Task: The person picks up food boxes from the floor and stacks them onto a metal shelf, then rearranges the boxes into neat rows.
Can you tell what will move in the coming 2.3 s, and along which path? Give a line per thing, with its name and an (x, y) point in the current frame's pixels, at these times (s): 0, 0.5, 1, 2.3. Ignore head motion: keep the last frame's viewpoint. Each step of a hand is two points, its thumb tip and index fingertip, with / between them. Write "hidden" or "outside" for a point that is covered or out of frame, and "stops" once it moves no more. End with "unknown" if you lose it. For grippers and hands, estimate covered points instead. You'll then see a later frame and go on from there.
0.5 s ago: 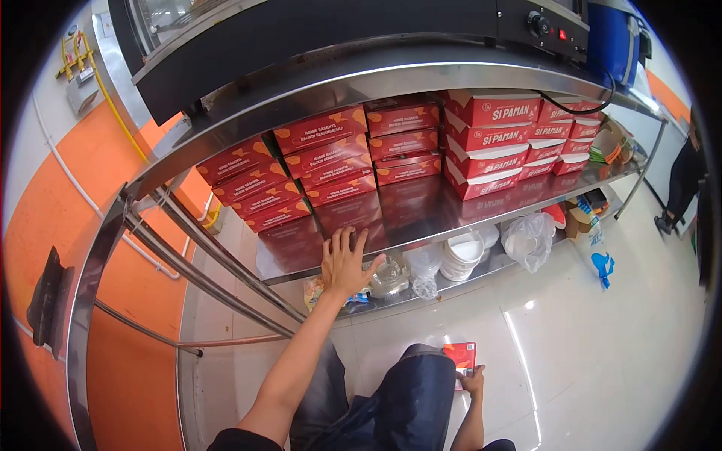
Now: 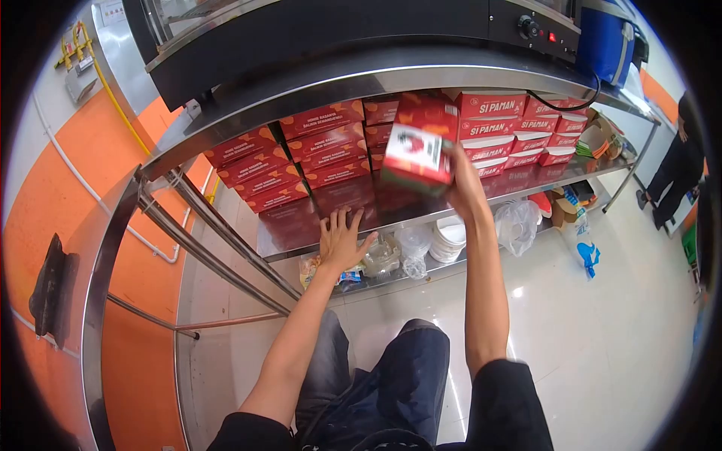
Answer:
red food box with white label: (420, 143) (382, 113) (390, 106) (408, 111)
left hand: (375, 235)/(358, 208) (376, 236)/(358, 209) (360, 135)/(345, 103) (334, 118)/(325, 101)
right hand: (450, 143)/(432, 144) (406, 88)/(433, 83) (408, 74)/(423, 68) (364, 90)/(378, 80)

